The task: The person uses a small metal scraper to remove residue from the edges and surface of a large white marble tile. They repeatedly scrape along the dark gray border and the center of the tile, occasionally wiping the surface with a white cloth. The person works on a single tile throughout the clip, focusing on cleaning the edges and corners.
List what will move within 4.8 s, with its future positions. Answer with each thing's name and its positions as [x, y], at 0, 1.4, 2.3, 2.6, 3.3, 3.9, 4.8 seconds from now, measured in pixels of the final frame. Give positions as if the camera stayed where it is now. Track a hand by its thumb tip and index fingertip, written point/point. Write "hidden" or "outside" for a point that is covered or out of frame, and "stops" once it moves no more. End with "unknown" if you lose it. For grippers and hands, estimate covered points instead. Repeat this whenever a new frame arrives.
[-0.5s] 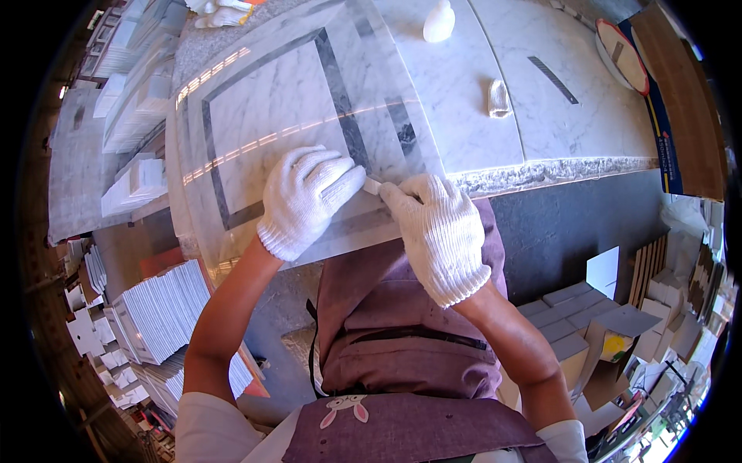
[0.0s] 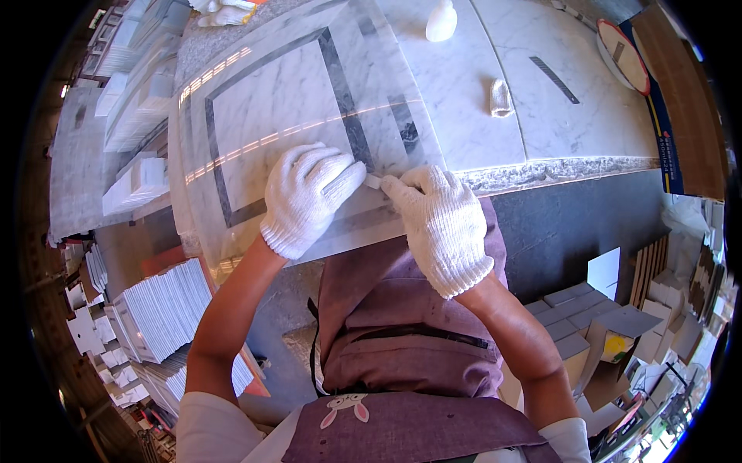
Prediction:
small metal scraper blade: [376, 182] [377, 178] [465, 249] [491, 272] [513, 251] [653, 97] [627, 75]
left hand: [343, 185]/[356, 168] [345, 187]/[359, 171] [425, 261]/[437, 211] [436, 301]/[436, 257] [497, 260]/[487, 256] [391, 73]/[369, 35] [407, 55]/[397, 44]
right hand: [405, 204]/[384, 180] [409, 194]/[397, 177] [475, 327]/[471, 314] [488, 301]/[480, 293] [525, 268]/[523, 259] [660, 109]/[658, 105] [638, 89]/[633, 84]

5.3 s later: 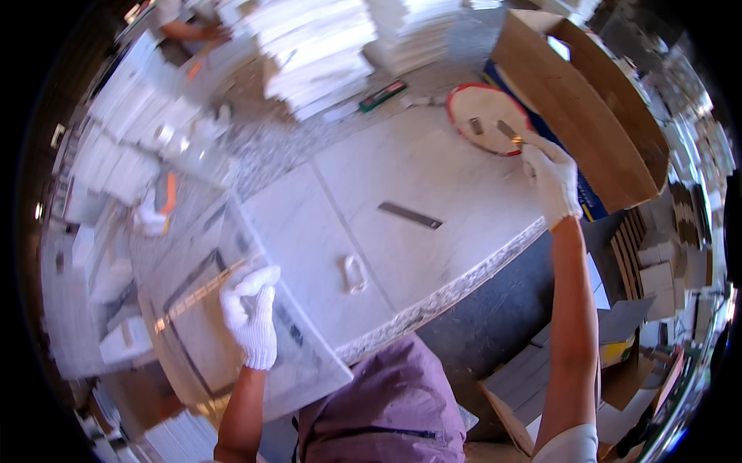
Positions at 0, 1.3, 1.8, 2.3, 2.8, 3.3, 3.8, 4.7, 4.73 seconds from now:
small metal scraper blade: [510, 133] [318, 345] [318, 345] [348, 318] [532, 132] [366, 333] [313, 357] [304, 350] [304, 351]
small white squeeze bottle: [259, 279] [227, 393] [228, 391] [227, 394] [229, 392] stops
left hand: [268, 285]/[257, 276] [251, 378]/[229, 375] [253, 377]/[231, 373] [251, 382]/[240, 383] [250, 383]/[239, 381] [254, 382]/[237, 377] [253, 376]/[232, 370] stops
right hand: [529, 147]/[524, 137] [341, 354]/[337, 337] [339, 355]/[335, 338] [372, 329]/[367, 315] [539, 142]/[541, 129] [374, 335]/[363, 324] [333, 372]/[322, 346] [321, 362]/[311, 343] [321, 363]/[311, 343]

